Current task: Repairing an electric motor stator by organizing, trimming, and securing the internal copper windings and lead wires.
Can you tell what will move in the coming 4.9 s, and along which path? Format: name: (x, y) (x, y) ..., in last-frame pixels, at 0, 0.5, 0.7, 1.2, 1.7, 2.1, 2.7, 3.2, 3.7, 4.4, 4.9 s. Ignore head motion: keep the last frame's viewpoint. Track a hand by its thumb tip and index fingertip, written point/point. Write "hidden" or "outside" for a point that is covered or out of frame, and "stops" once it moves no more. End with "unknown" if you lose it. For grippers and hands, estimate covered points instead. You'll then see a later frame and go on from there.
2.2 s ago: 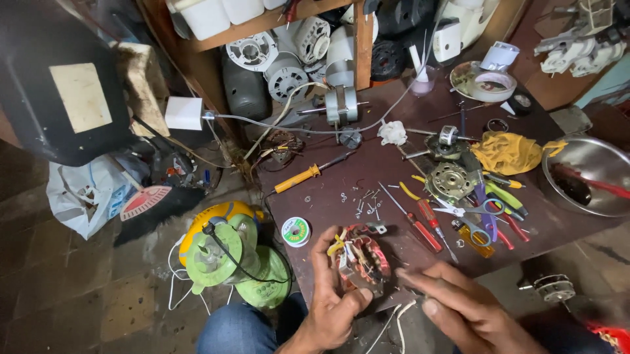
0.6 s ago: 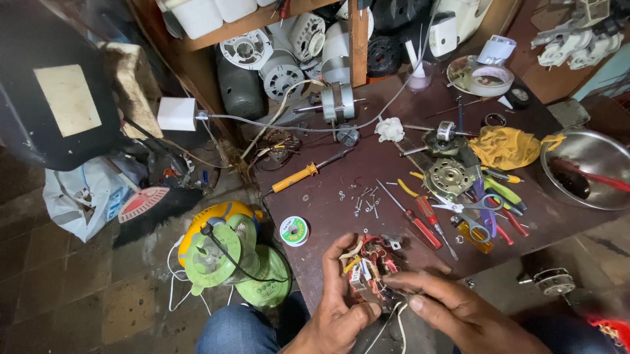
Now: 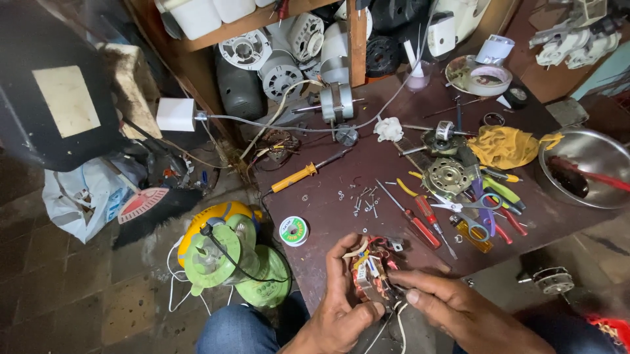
pale yellow utility knife: (401, 290) (399, 287) (396, 286) (398, 278) (415, 301) (412, 289) (409, 281) (430, 287) (406, 282) (407, 277) (404, 276)
left hand: (379, 302)/(357, 235) (377, 287)/(344, 231) (378, 287)/(346, 231) (376, 292)/(352, 232) (371, 294)/(353, 232) (378, 293)/(353, 232) stops
right hand: (413, 297)/(383, 276) (415, 298)/(391, 271) (414, 298)/(391, 275) (418, 289)/(392, 270) (433, 313)/(397, 289) (414, 297)/(391, 270) (424, 289)/(398, 270) (421, 292)/(401, 264) (416, 293)/(392, 271) (417, 284)/(395, 266) (416, 282)/(392, 263)

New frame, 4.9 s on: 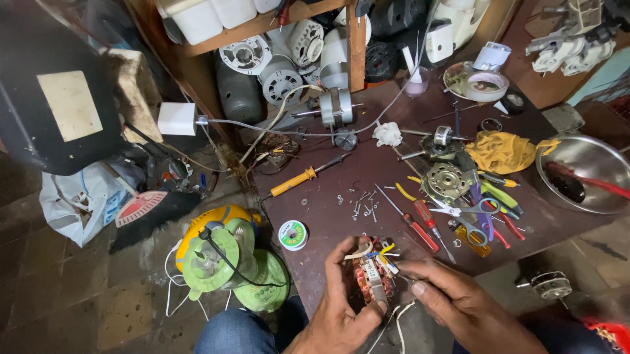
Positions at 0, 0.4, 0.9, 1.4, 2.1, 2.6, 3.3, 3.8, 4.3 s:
motor stator with copper windings: (373, 278) (369, 273) (359, 264) (338, 251) (339, 256) (339, 257) (344, 258) (350, 265) (351, 264)
pale yellow utility knife: (407, 280) (416, 281) (401, 273) (437, 265) (398, 271) stops
gray-handled scissors: (466, 213) (466, 213) (466, 213) (466, 213) (466, 213) (477, 226) (405, 261) stops
left hand: (380, 299)/(354, 240) (377, 297)/(350, 237) (360, 286)/(338, 231) (339, 268)/(319, 224) (343, 272)/(320, 222) (342, 274)/(318, 222) (351, 277)/(320, 225) (360, 283)/(330, 228) (359, 282)/(329, 227)
right hand: (417, 286)/(392, 268) (425, 287)/(401, 257) (414, 284)/(391, 263) (389, 282)/(369, 272) (504, 239)/(476, 201) (497, 244)/(497, 226) (418, 282)/(416, 263) stops

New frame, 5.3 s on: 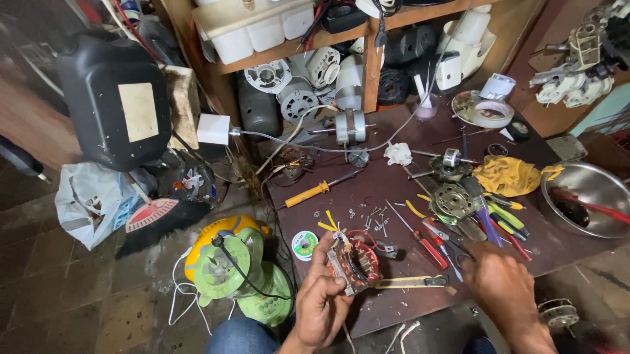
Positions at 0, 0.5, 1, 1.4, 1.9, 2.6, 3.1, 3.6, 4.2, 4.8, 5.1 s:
motor stator with copper windings: (353, 263) (349, 262) (330, 256) (325, 254) (337, 257) (354, 274) (374, 315) (378, 312) (385, 326) (391, 334) (388, 333)
yellow-handled pliers: (421, 206) (421, 206) (421, 206) (421, 206) (415, 204) (435, 178) (385, 237) (376, 251) (381, 280) (384, 291) (381, 290)
left hand: (340, 283)/(334, 233) (332, 274)/(331, 238) (307, 260)/(315, 235) (299, 260)/(302, 232) (315, 262)/(318, 233) (320, 245)/(352, 237) (336, 254)/(384, 279) (365, 270)/(382, 253) (381, 278)/(398, 306) (386, 293)/(400, 321) (383, 285)/(397, 308)
right hand: (468, 261)/(461, 243) (471, 243)/(476, 234) (528, 239)/(529, 232) (539, 237)/(543, 225) (406, 216)/(430, 227) (454, 175)/(451, 169) (419, 236)/(409, 221) (411, 241)/(409, 235) (389, 266)/(395, 268) (385, 284)/(398, 296) (382, 276)/(392, 286)

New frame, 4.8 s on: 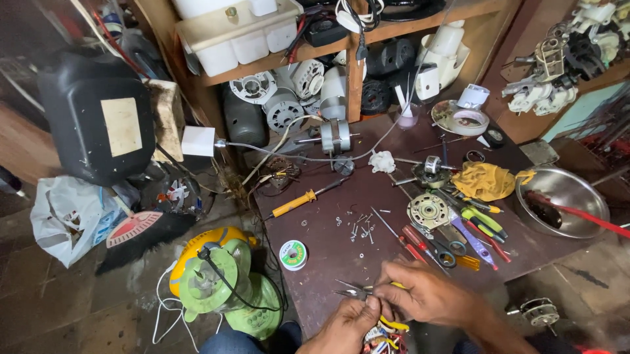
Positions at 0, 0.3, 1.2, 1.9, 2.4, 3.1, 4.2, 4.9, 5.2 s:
motor stator with copper windings: (384, 340) (382, 339) (333, 272) (337, 261) (337, 262) (333, 261) (329, 257) (330, 261) (334, 261)
yellow-handled pliers: (376, 297) (374, 296) (435, 243) (391, 276) (385, 275) (387, 276) (403, 267) (414, 267) (414, 267)
amber plastic lighter: (467, 262) (467, 262) (467, 262) (467, 262) (467, 262) (467, 262) (467, 262) (475, 266) (479, 268)
left hand: (378, 299)/(393, 327) (375, 292)/(389, 313) (314, 259)/(328, 253) (328, 273)/(321, 239) (332, 275)/(320, 243) (337, 279)/(314, 246) (331, 270)/(304, 238) (333, 267)/(307, 239) (337, 272)/(311, 240)
right hand: (377, 290)/(390, 301) (374, 283)/(384, 292) (426, 243)/(413, 248) (408, 279)/(392, 257) (405, 280)/(391, 259) (408, 285)/(384, 262) (402, 278)/(404, 268) (470, 262)/(468, 286) (474, 259)/(463, 258)

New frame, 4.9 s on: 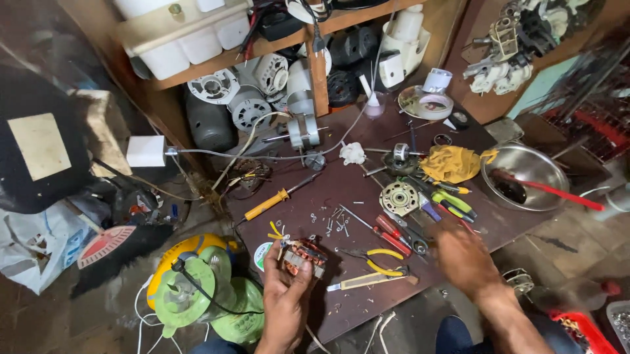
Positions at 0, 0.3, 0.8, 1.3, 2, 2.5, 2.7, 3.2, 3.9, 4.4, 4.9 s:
motor stator with copper windings: (303, 260) (307, 259) (306, 259) (318, 265) (323, 267) stops
amber plastic lighter: (445, 249) (449, 250) (455, 252) (378, 285) (369, 288) stops
left hand: (306, 265)/(279, 240) (309, 270)/(283, 240) (311, 269)/(282, 235) (327, 275)/(295, 239) (331, 279)/(299, 241) stops
right hand: (441, 245)/(440, 268) (442, 242)/(432, 242) (458, 269)/(457, 246) (375, 279)/(356, 256) (367, 278)/(359, 273) stops

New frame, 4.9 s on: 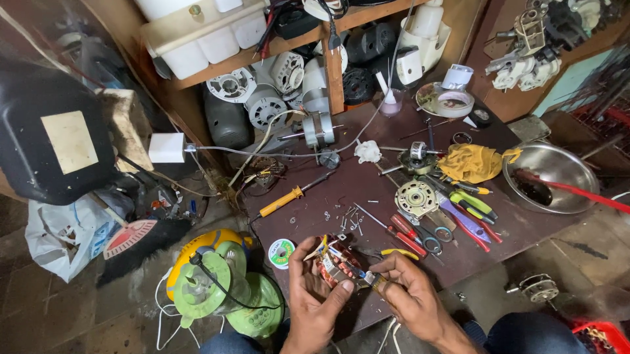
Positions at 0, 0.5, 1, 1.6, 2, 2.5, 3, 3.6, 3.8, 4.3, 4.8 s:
amber plastic lighter: (382, 287) (382, 288) (382, 288) (380, 288) (381, 288) (381, 289) (381, 288) (380, 288) (380, 288) (381, 288) (423, 235)
left hand: (348, 280)/(315, 241) (344, 279)/(311, 238) (351, 281)/(317, 241) (353, 284)/(320, 244) (353, 283)/(319, 243) (348, 281)/(316, 239) (343, 278)/(314, 239) (354, 284)/(323, 243) (354, 284)/(322, 243) (351, 282)/(319, 240) (320, 266)/(310, 241)
right hand: (382, 281)/(371, 276) (383, 283)/(373, 276) (384, 284)/(373, 276) (382, 283)/(373, 278) (382, 283)/(373, 277) (382, 284)/(373, 277) (382, 286)/(372, 277) (384, 286)/(373, 277) (383, 287)/(372, 278) (382, 284)/(374, 277) (425, 241)/(422, 236)

